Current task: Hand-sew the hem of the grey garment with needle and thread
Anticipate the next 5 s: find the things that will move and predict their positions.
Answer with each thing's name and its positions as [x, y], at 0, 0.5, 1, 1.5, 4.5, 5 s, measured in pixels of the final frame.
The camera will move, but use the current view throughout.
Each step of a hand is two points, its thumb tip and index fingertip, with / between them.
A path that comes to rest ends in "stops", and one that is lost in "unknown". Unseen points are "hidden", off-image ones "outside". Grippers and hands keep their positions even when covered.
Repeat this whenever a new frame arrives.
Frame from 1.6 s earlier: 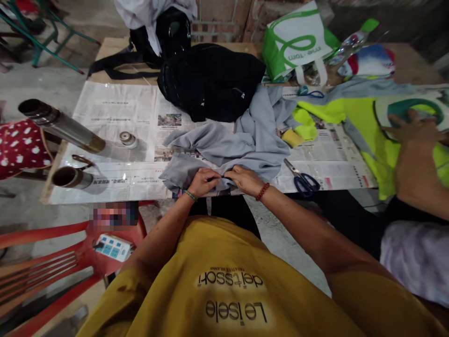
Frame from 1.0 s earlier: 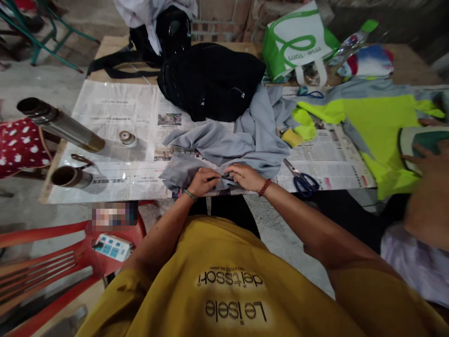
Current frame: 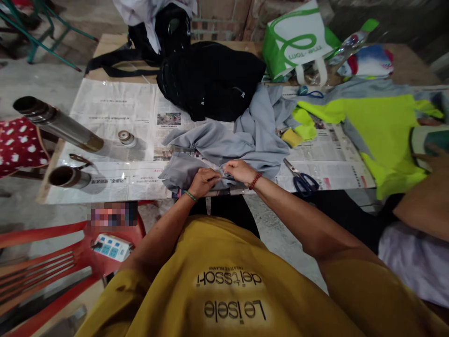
right hand: [222, 168]/[224, 175] [232, 164]/[227, 163] [221, 178]/[219, 179] [218, 176]/[214, 179] unknown

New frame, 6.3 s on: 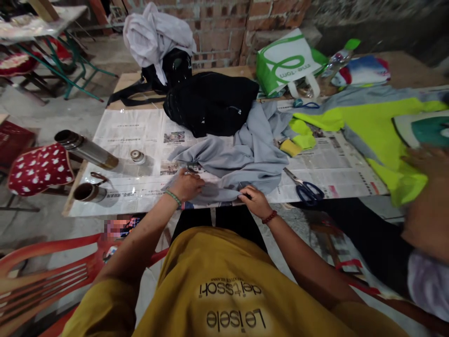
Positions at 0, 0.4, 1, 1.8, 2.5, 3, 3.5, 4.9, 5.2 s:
left hand: [200, 189]/[200, 189] [180, 180]/[179, 182] [192, 180]/[199, 179] [223, 194]/[224, 194] [224, 194]/[225, 193] [224, 192]/[225, 191] [224, 193]/[224, 192] [220, 188]/[220, 190] [219, 188]/[220, 189]
right hand: [239, 195]/[239, 197] [240, 193]/[239, 196] [238, 195]/[238, 197] [242, 194]/[238, 191] [228, 202]/[226, 204] [226, 200]/[224, 203] [225, 200]/[224, 203] [221, 194]/[220, 195] [219, 195]/[221, 201]

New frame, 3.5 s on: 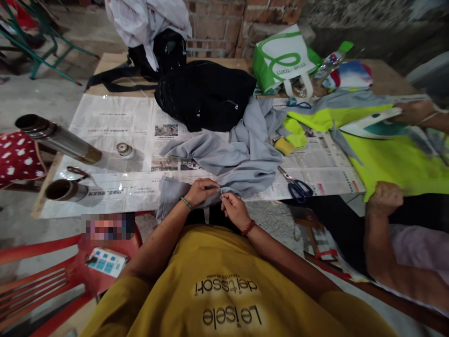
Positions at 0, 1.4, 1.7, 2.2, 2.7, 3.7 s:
sewing needle with thread: [221, 192] [216, 189] [219, 189] [224, 190] [218, 183] [228, 158]
right hand: [222, 198]/[219, 201] [217, 192]/[216, 193] [216, 193]/[217, 199] [225, 190]/[224, 195] [217, 182]/[216, 186] [226, 154]/[229, 156]

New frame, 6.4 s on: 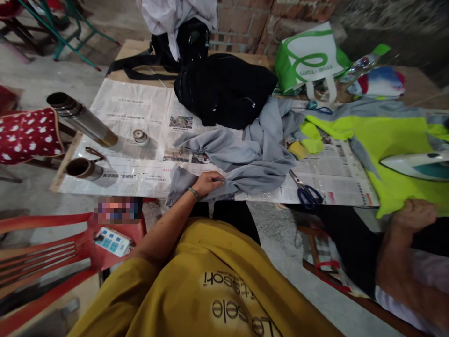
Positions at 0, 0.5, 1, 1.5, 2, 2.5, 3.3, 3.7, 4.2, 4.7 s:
sewing needle with thread: hidden hidden hidden [228, 175] [226, 177] [225, 178] [225, 171] [225, 170] [227, 165] hidden

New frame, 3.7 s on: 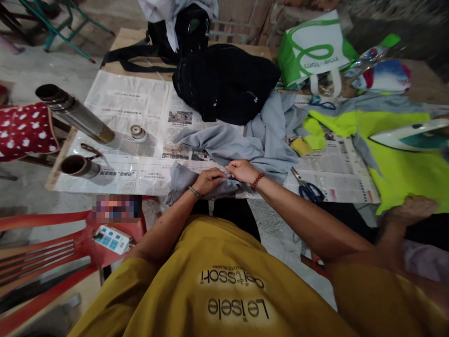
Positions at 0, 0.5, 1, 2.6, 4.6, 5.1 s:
right hand: [224, 167]/[229, 173] [230, 162]/[228, 168] [225, 179]/[224, 179] [225, 177]/[221, 179] unknown

